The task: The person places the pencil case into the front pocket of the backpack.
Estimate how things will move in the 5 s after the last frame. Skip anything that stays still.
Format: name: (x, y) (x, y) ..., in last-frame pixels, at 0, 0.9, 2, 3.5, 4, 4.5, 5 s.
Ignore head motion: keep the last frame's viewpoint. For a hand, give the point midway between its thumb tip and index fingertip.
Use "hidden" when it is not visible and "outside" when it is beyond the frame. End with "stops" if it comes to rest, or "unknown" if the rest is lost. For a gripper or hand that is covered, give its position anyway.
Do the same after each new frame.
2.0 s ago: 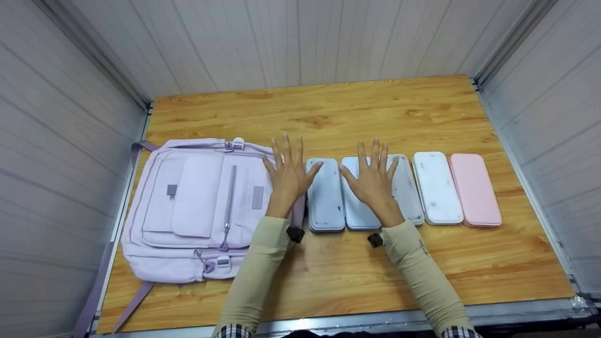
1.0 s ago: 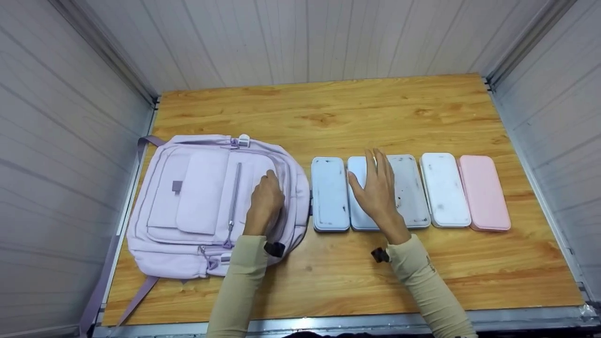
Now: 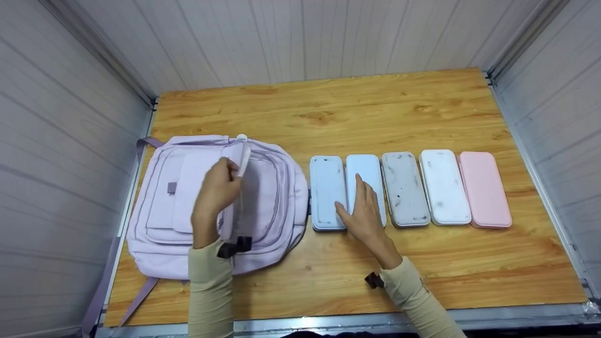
scuffed light blue pencil case: (328, 192) (329, 191) (329, 189) (293, 185) (267, 190) (255, 183) (247, 179)
left hand: (233, 172) (208, 161) (208, 161) (213, 160) stops
right hand: (344, 187) (322, 210) (330, 207) (306, 201) (280, 203) (271, 195) (268, 185)

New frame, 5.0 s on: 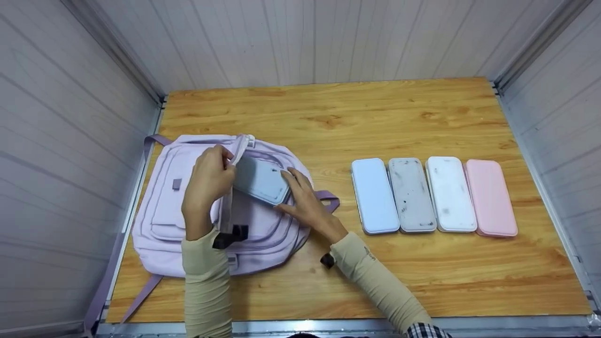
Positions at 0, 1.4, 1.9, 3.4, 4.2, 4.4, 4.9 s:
scuffed light blue pencil case: (255, 179) (249, 178) (243, 178) stops
right hand: (276, 186) (259, 183) (252, 183) (285, 172) (331, 173) (342, 176) (370, 200)

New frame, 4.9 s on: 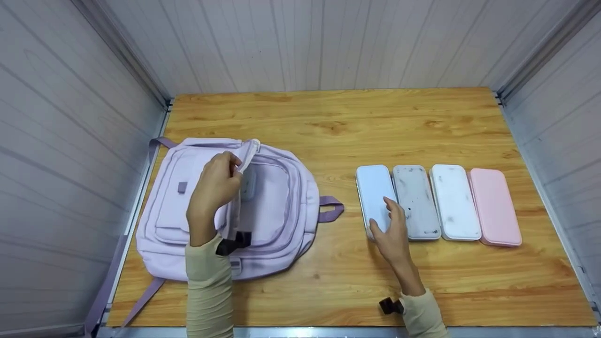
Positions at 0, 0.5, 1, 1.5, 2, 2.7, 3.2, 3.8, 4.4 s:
plain light blue pencil case: (378, 202) (378, 202) (378, 200) (377, 199) (375, 199) (381, 191) (379, 186) (368, 182) (339, 188)
right hand: (375, 207) (379, 218) (376, 223) (373, 219) (375, 219) (384, 214) (385, 210) (377, 206) (354, 210)

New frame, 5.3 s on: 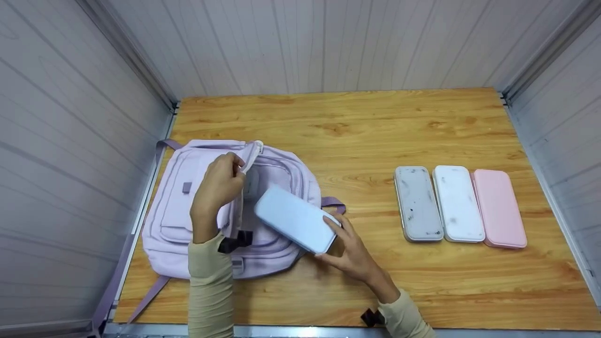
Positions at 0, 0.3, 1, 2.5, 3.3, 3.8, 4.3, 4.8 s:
plain light blue pencil case: (296, 220) (287, 229) (267, 226) (251, 218) (248, 217) stops
right hand: (317, 235) (307, 243) (284, 233) (249, 220) (253, 218) (249, 218) (252, 216) (264, 203)

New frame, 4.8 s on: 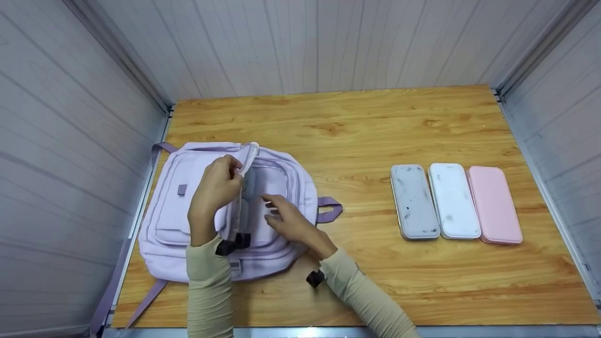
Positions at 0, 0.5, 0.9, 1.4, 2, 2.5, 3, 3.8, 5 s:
right hand: (261, 204) (282, 192) (295, 187) (327, 186) (356, 187) (385, 193) (404, 208) (419, 221) (417, 223)

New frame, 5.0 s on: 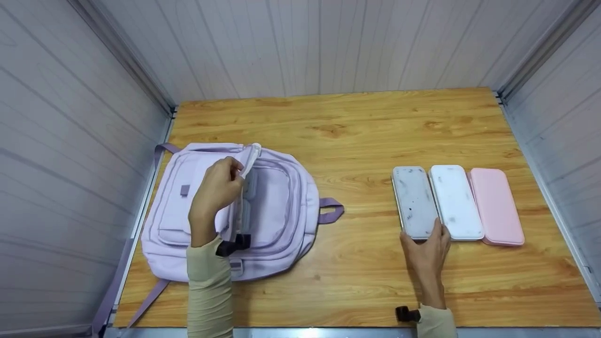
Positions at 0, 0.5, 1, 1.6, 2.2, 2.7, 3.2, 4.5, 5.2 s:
scuffed grey pencil case: (416, 203) (415, 202) (414, 195) (405, 185) (382, 181) (356, 183) (327, 185) (277, 188) (269, 185)
right hand: (419, 224) (421, 222) (421, 218) (414, 210) (395, 205) (372, 203) (345, 203) (291, 194) (281, 185)

